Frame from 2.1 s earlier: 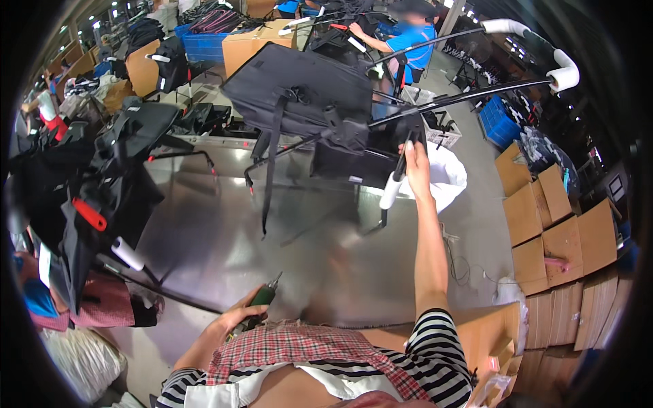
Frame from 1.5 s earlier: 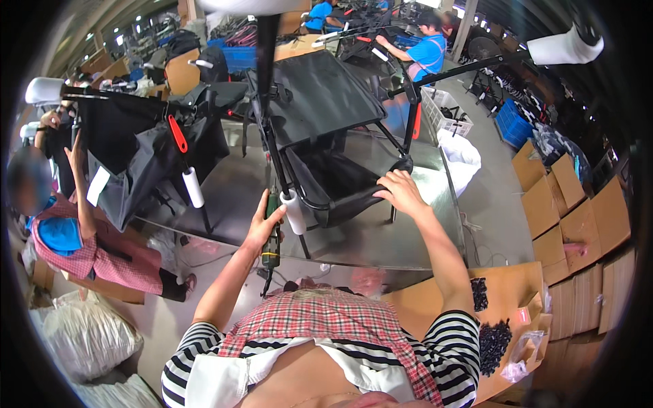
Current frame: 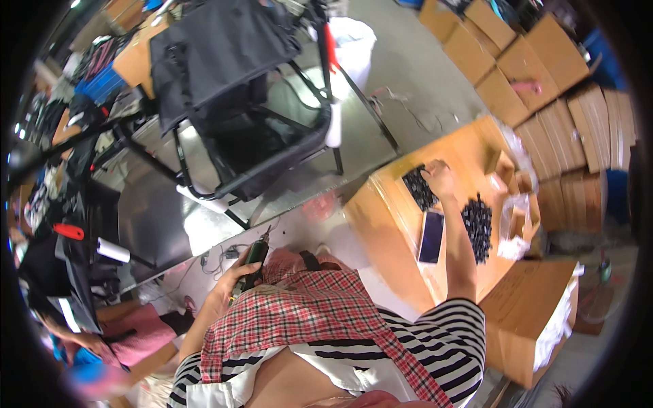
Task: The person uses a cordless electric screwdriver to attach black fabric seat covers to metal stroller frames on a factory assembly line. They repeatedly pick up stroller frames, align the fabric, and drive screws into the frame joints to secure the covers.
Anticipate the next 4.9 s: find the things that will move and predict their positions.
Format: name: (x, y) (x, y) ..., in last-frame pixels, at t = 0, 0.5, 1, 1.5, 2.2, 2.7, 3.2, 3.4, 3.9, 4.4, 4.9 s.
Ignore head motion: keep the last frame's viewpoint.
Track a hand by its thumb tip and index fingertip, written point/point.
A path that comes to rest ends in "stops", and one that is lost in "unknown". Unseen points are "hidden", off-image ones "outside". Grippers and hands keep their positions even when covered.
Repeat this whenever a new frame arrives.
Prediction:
green electric screwdriver: (252, 263) (176, 246) (142, 236) (111, 217) (128, 168) (110, 195) (102, 245) (117, 266) (113, 271) (109, 257) (98, 253)
black stroller frame with fabric cover: (240, 107) (240, 107) (240, 107) (233, 71) (126, 101) (183, 91) (164, 165) (232, 159) (184, 141) (110, 182) (130, 165)
small black screw clip: hidden (190, 130) (143, 152) (116, 160) (123, 97) (90, 135) (50, 188) (56, 201) (49, 200) (58, 177) (55, 157)
left hand: (257, 266)/(254, 245) (195, 285)/(170, 199) (133, 269)/(153, 193) (110, 259)/(109, 186) (119, 198)/(138, 134) (108, 224)/(112, 165) (111, 283)/(92, 209) (124, 302)/(100, 226) (124, 307)/(91, 231) (120, 295)/(93, 211) (114, 302)/(85, 197)
right hand: (423, 171)/(428, 169) (196, 139)/(185, 127) (153, 154)/(135, 151) (169, 58)/(162, 43) (175, 190)/(171, 180) (148, 59)/(154, 50) (307, 265)/(241, 188) (280, 220)/(275, 163) outside unknown

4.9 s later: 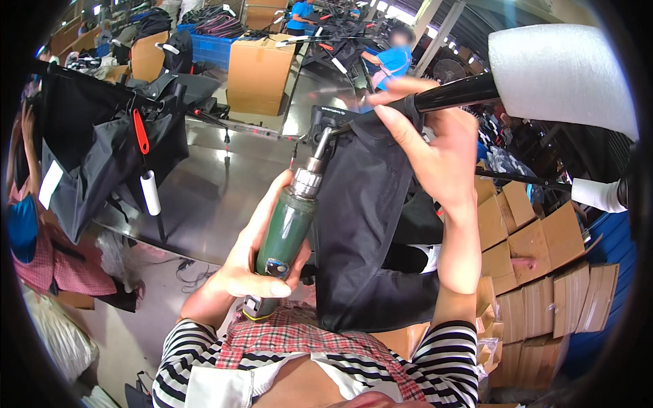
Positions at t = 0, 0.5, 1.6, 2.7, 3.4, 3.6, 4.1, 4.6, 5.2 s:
green electric screwdriver: (286, 235) (320, 228) (336, 250) (342, 274) (343, 273) (336, 273) (260, 197) (233, 189) (268, 187)
black stroller frame with fabric cover: (372, 209) (384, 206) (398, 228) (373, 209) (373, 209) (373, 209) (380, 207) (380, 211) (373, 189)
small black screw clip: (331, 130) (392, 122) hidden hidden hidden hidden hidden hidden hidden
small black screw clip: hidden hidden hidden (461, 271) (430, 196) (431, 201) (356, 127) (284, 70) (293, 57)
left hand: (294, 291)/(286, 174) (320, 302)/(326, 170) (322, 314)/(330, 188) (334, 322)/(347, 222) (336, 345)/(362, 225) (317, 342)/(359, 226) (227, 251)/(278, 126) (212, 226)/(250, 131) (274, 220)/(259, 125)
right hand: (384, 115)/(392, 85) (405, 122)/(398, 89) (429, 128)/(431, 89) (461, 275)/(462, 274) (428, 207)/(437, 192) (432, 207)/(439, 196) (296, 256)/(290, 232) (340, 155)/(348, 157) (341, 120)/(342, 96)

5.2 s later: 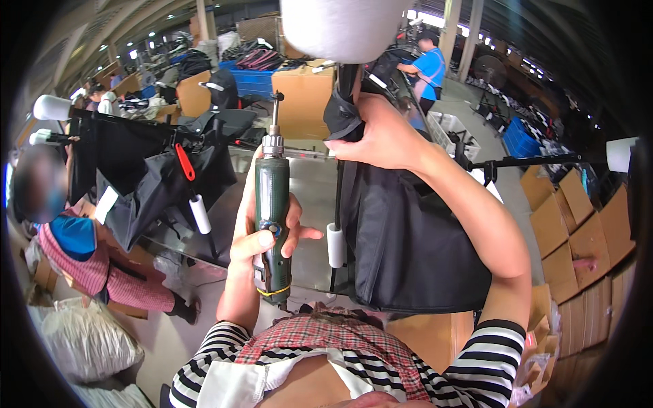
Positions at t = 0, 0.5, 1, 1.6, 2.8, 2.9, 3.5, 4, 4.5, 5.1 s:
green electric screwdriver: (272, 209) (284, 182) (309, 159) (312, 225) (479, 241) (480, 241) (477, 239) (472, 238) stops
black stroller frame with fabric cover: (408, 204) (401, 217) (403, 221) (403, 221) (482, 230) stops
small black screw clip: (278, 97) (275, 60) (300, 48) (337, 128) (496, 174) (498, 175) (497, 174) (492, 173) (490, 171) (494, 175)
left hand: (270, 235)/(267, 157) (292, 196)/(272, 124) (330, 171)/(286, 99) (334, 266)/(307, 169) (492, 258)/(473, 202) (494, 259)/(472, 201) (493, 262)/(470, 201) (488, 260)/(464, 200) (490, 257)/(469, 199) (487, 255)/(469, 203)
right hand: (333, 143)/(332, 121) (365, 136)/(370, 131) (372, 145)/(380, 123) (366, 137)/(365, 113) (495, 172)/(495, 157) (496, 172)/(496, 157) (493, 171)/(491, 157) (490, 169)/(487, 156) stops

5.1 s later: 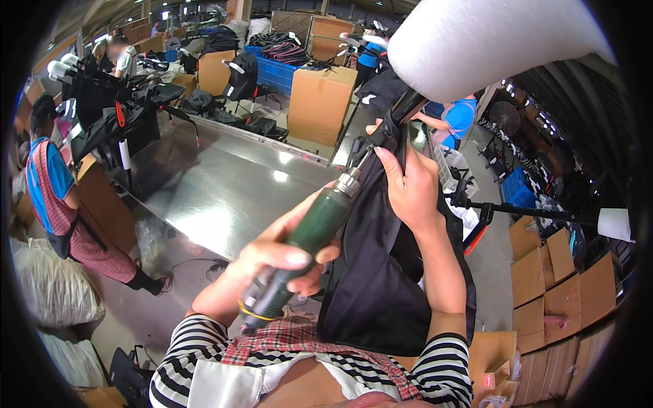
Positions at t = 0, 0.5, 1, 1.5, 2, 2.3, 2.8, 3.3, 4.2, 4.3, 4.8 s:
green electric screwdriver: (309, 237) (334, 245) (328, 238) (336, 240) (313, 240) (258, 306) (375, 300) (376, 303) (405, 275) stops
black stroller frame with fabric cover: (388, 248) (392, 247) (395, 244) (391, 245) (388, 246) (408, 254) (408, 254) (408, 254) (408, 254) (408, 254) (441, 240)
left hand: (310, 265)/(339, 190) (342, 271)/(351, 190) (319, 259)/(362, 204) (339, 264)/(356, 188) (300, 249)/(337, 205) (280, 313)/(294, 285) (386, 313)/(407, 271) (385, 314)/(396, 273) (405, 285)/(429, 244) (402, 289)/(426, 244) (408, 290)/(428, 243)
right hand: (380, 150)/(381, 130) (384, 150)/(385, 132) (388, 149)/(389, 134) (387, 146)/(386, 132) (378, 160)/(387, 129) (483, 262)/(485, 263) (428, 315)/(417, 310) (383, 282)/(376, 276) (534, 406)/(538, 400) (543, 386)/(544, 379) (456, 253)/(458, 254)

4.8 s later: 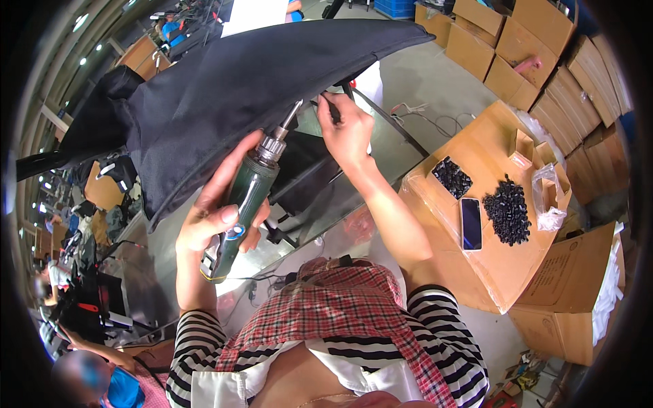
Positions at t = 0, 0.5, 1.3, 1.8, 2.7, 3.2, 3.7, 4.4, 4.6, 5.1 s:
green electric screwdriver: (248, 196) (255, 189) (255, 187) (266, 207) (251, 334) (245, 299) (303, 238) (356, 218) (345, 226) (312, 241)
black stroller frame with fabric cover: (281, 112) (280, 110) (280, 110) (284, 125) (246, 167) (115, 251) stops
left hand: (237, 215)/(255, 136) (246, 211)/(261, 133) (247, 209)/(263, 133) (259, 223)/(278, 172) (266, 296)/(267, 286) (242, 291)/(249, 284) (301, 235)/(308, 234) (362, 215)/(356, 209) (350, 221)/(348, 218) (313, 238)/(319, 226)
right hand: (323, 100)/(328, 98) (333, 86)/(340, 88) (328, 93)/(333, 97) (352, 105)/(364, 92) (290, 87)/(284, 97) (189, 204)/(192, 198) (458, 184)/(460, 181) (460, 202)/(466, 198) (461, 202)/(467, 198) (409, 206)/(407, 205)

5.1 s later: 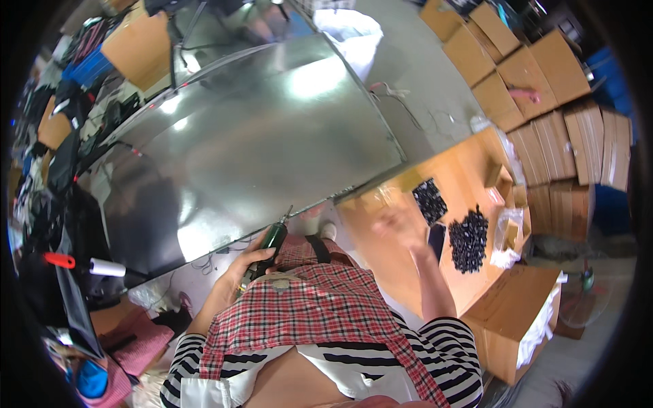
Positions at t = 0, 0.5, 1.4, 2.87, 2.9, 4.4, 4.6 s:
green electric screwdriver: (267, 250) (229, 257) (216, 167) (178, 233) (183, 228) (240, 124) (218, 131)
black stroller frame with fabric cover: (209, 15) (209, 15) outside (183, 107) (181, 110) (238, 60) (246, 61)
left hand: (271, 252)/(277, 228) (227, 262)/(235, 237) (222, 165)/(220, 157) (156, 229)/(149, 197) (157, 220)/(150, 191) (194, 89)/(211, 88) (177, 90)/(214, 97)
right hand: (381, 228)/(377, 226) (292, 253)/(293, 251) (269, 1)/outside (274, 134)/(274, 124) (271, 143)/(272, 134) (319, 84)/(325, 76) (291, 113)/(298, 105)

